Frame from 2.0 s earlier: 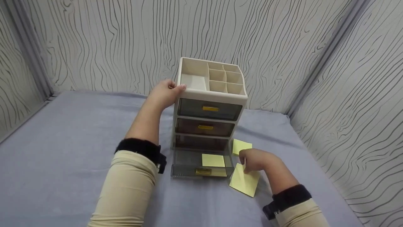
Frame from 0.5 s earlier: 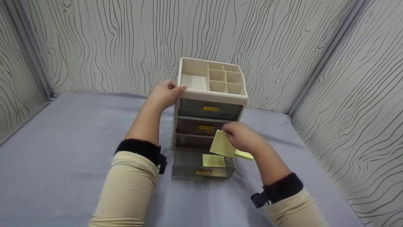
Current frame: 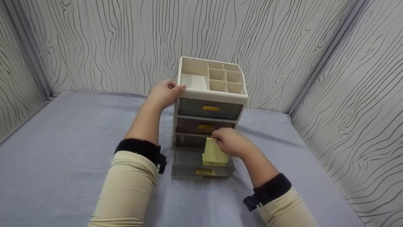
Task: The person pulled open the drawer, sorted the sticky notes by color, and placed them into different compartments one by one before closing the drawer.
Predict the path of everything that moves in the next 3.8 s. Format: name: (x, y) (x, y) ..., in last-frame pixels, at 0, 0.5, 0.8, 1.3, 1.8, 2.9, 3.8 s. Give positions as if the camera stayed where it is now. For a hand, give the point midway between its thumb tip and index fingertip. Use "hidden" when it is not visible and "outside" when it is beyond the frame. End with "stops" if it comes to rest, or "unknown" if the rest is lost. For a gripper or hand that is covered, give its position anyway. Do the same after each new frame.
yellow sticky note pad: (216, 152) (217, 158) (214, 158) (209, 160) (208, 161) (214, 160) (214, 160)
yellow sticky note pad: (244, 148) (244, 148) (244, 148) (244, 148) (244, 148) (241, 148) (243, 157)
right hand: (220, 146) (220, 157) (218, 156) (217, 160) (216, 161) (245, 149) (243, 155)

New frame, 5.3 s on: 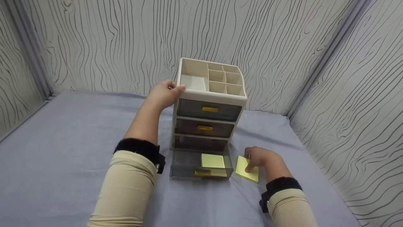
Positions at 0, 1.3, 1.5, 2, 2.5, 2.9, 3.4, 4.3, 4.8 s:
yellow sticky note pad: (247, 169) (251, 159) (250, 155) (228, 144) (200, 148) (189, 157) (187, 159) (182, 160) (183, 160)
right hand: (251, 171) (257, 156) (256, 151) (236, 143) (207, 147) (195, 154) (193, 157) (191, 163) (192, 155)

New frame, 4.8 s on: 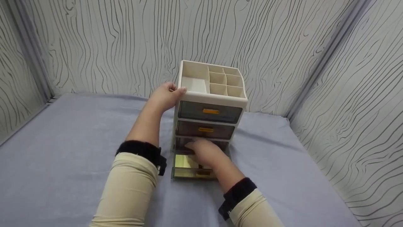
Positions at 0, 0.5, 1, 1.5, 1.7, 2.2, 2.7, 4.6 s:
left hand: (187, 97) (187, 97) (187, 97) (187, 97) (187, 97) (183, 106) (156, 142) unknown
right hand: (193, 157) (225, 114) (250, 99) (247, 103) stops

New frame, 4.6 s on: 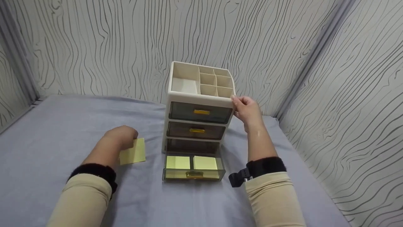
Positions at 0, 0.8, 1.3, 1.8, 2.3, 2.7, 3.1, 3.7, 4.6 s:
yellow sticky note pad: hidden (140, 145) (166, 144) (181, 149) (181, 161) (181, 160) (180, 161) (183, 163) (177, 155)

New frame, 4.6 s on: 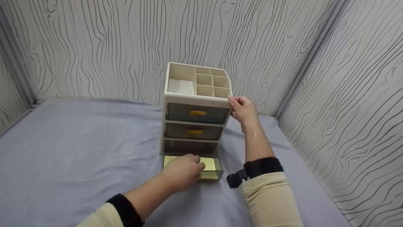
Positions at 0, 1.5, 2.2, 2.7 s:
translucent gray drawer with yellow handle: (191, 169) (192, 157) (190, 149) (190, 147)
left hand: (203, 178) (202, 165) (200, 153) (197, 152)

